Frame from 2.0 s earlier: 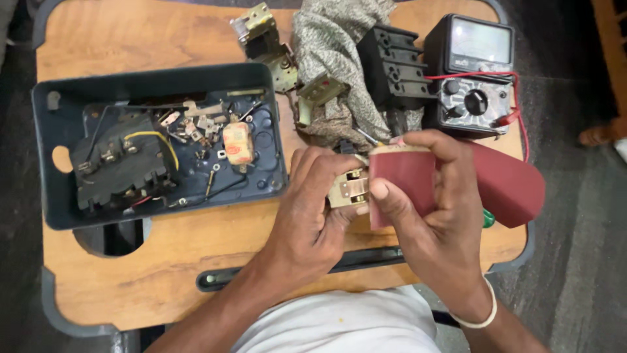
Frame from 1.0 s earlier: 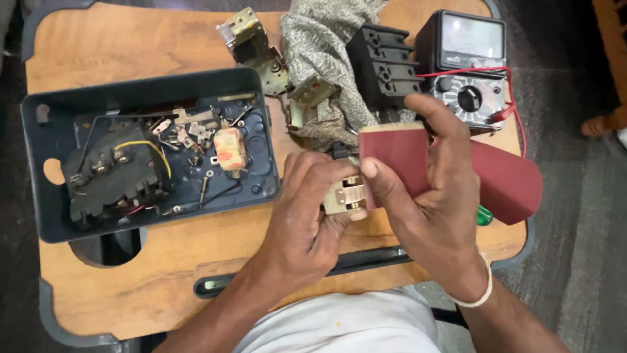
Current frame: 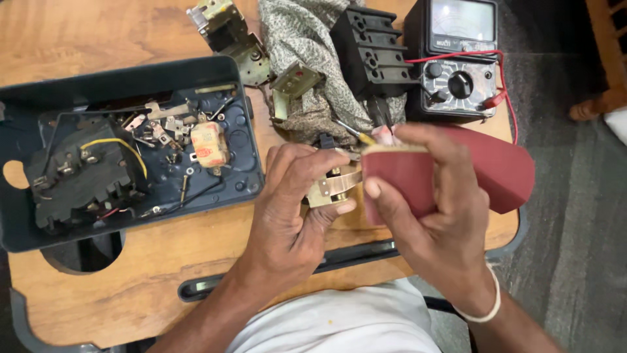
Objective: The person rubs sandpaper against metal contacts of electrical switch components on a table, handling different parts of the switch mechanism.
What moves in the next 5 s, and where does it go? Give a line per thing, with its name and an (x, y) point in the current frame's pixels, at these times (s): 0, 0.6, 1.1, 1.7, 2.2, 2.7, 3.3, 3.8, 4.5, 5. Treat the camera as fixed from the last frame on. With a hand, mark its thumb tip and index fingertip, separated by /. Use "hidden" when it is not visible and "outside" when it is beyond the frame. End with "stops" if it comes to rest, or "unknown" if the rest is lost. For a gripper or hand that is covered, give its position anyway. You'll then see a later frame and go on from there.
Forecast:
folded red sandpaper piece: (400, 182) (392, 162) (388, 182) (375, 165) (374, 190) (374, 179) (373, 199) (372, 187) (368, 203) (381, 218)
left hand: (353, 201)/(345, 155) (347, 202)/(341, 160) (347, 203)/(343, 160) (339, 203)/(334, 162) (344, 201)/(336, 158) (338, 205)/(336, 164) (342, 205)/(336, 163) (336, 200)/(337, 168) (336, 201)/(338, 162) (345, 203)/(339, 166)
right hand: (370, 171)/(404, 122) (369, 164)/(401, 109) (357, 179)/(386, 123) (354, 167)/(381, 120) (344, 185)/(375, 136) (347, 180)/(376, 130) (342, 192)/(372, 141) (346, 188)/(372, 138) (338, 191)/(363, 145) (360, 218)/(385, 173)

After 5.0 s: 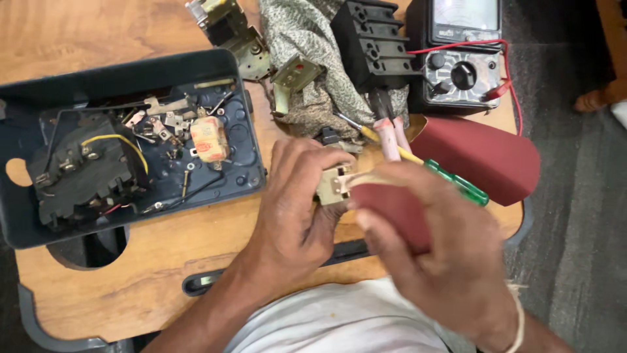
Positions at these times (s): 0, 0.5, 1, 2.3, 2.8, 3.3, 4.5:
folded red sandpaper piece: (390, 211) (467, 149) (406, 185) (394, 169) (393, 191) (394, 171) (398, 164)
left hand: (351, 195)/(346, 156) (365, 200)/(343, 155) (355, 193)/(340, 162) (345, 191)/(335, 166) (348, 191)/(336, 171) (345, 191)/(334, 169) (348, 187)/(336, 168)
right hand: (367, 211)/(395, 163) (453, 155)/(490, 110) (382, 185)/(390, 145) (370, 166)/(388, 131) (367, 179)/(385, 147) (367, 165)/(391, 131) (368, 157)/(387, 131)

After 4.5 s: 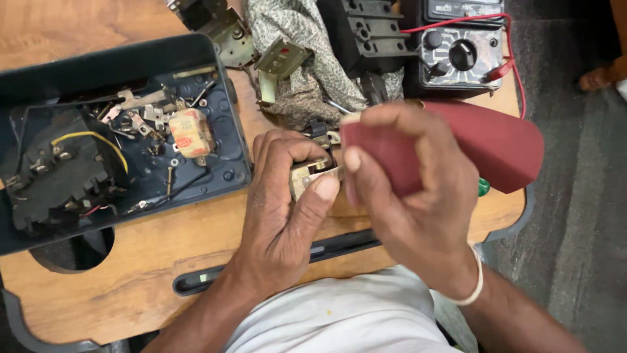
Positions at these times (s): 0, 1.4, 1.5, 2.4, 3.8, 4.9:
folded red sandpaper piece: (382, 158) (375, 172) (379, 168) (389, 147) (383, 141) (380, 147)
right hand: (352, 151)/(370, 124) (349, 156)/(371, 131) (353, 152)/(375, 127) (364, 150)/(389, 118) (360, 142)/(400, 85) (354, 149)/(390, 89)

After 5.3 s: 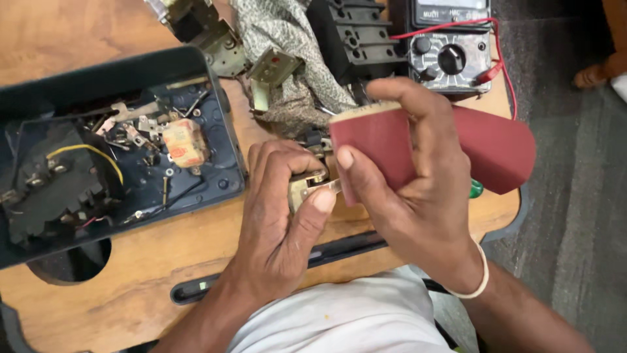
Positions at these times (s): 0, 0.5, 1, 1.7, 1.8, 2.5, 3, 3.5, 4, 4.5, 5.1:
folded red sandpaper piece: (372, 149) (376, 156) (377, 187) (375, 181) (376, 168) (431, 143) (385, 180) (409, 173) (405, 183) (368, 189) (387, 177)
metal switch mechanism with copper strip and black contact bar: (308, 187) (310, 185) (311, 182) (310, 180) (308, 183) (308, 180) (310, 182) (314, 186) (326, 191) (311, 183) (318, 193)
left hand: (329, 195)/(319, 167) (332, 192)/(322, 166) (332, 190)/(321, 168) (327, 188)/(317, 169) (327, 188)/(318, 171) (324, 186)/(314, 167) (334, 188)/(330, 160) (339, 201)/(322, 162) (349, 213)/(323, 176) (322, 194)/(319, 163) (333, 214)/(314, 181)
right hand: (349, 149)/(383, 95) (348, 156)/(384, 101) (352, 176)/(388, 125) (349, 172)/(386, 124) (352, 160)/(387, 111) (407, 143)/(456, 81) (374, 185)/(414, 124) (411, 174)/(431, 110) (419, 176)/(425, 150) (376, 176)/(375, 160) (397, 166)/(400, 131)

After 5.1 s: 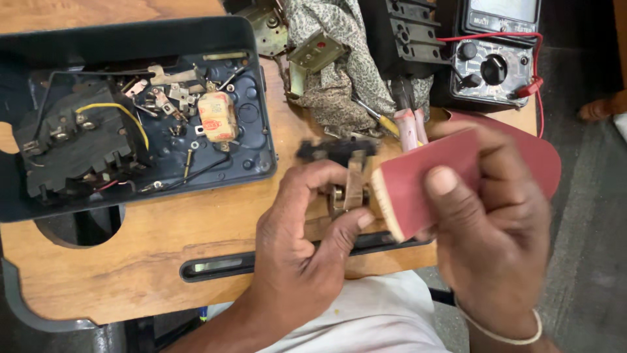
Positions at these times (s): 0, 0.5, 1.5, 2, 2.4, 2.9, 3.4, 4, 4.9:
folded red sandpaper piece: (426, 182) (392, 192) (409, 195) (403, 201) (404, 199) (407, 203) (411, 200) (480, 196) (403, 216)
metal switch mechanism with copper strip and black contact bar: (349, 191) (339, 201) (346, 213) (343, 211) (343, 213) (346, 215) (349, 216) (353, 207) (353, 204)
left hand: (362, 215)/(347, 178) (363, 225)/(352, 175) (364, 229)/(356, 184) (363, 226)/(357, 180) (365, 227)/(360, 184) (367, 230)/(362, 184) (366, 233)/(361, 187) (366, 229)/(366, 187) (343, 192)/(371, 173)
right hand: (441, 172)/(443, 136) (397, 182)/(413, 134) (401, 192)/(417, 142) (396, 198)/(417, 143) (391, 193)/(403, 143) (396, 199)/(401, 151) (397, 194)/(403, 143) (472, 183)/(505, 174) (368, 265)/(403, 212)

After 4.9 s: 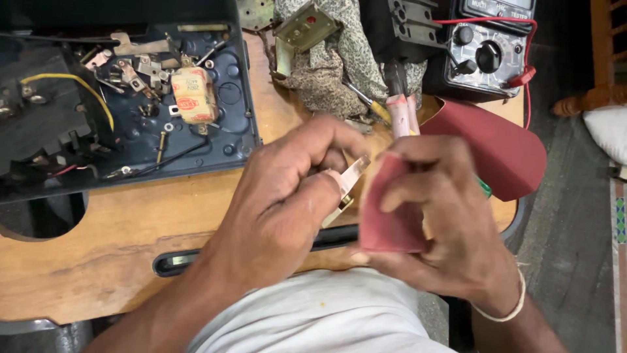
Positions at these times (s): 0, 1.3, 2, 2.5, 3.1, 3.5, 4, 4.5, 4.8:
folded red sandpaper piece: (392, 204) (389, 183) (400, 190) (395, 197) (397, 186) (402, 174) (397, 175) (394, 182) (384, 196)
metal switch mechanism with copper strip and black contact bar: (340, 191) (346, 174) (352, 179) (352, 179) (353, 179) (358, 179) (357, 179) stops
left hand: (329, 178)/(359, 158) (393, 97)/(398, 98) (392, 112)/(401, 105) (396, 109)/(404, 107) (398, 109)/(405, 107) (405, 105)/(412, 101) (402, 107)/(408, 103) (384, 104)/(403, 102) (392, 95)/(409, 103)
right hand: (353, 255)/(392, 200) (336, 231)/(375, 160) (344, 225)/(385, 162) (340, 229)/(385, 163) (342, 219)/(384, 165) (340, 216)/(386, 161) (332, 215)/(383, 159) (327, 218)/(381, 162) (331, 219)/(379, 162)

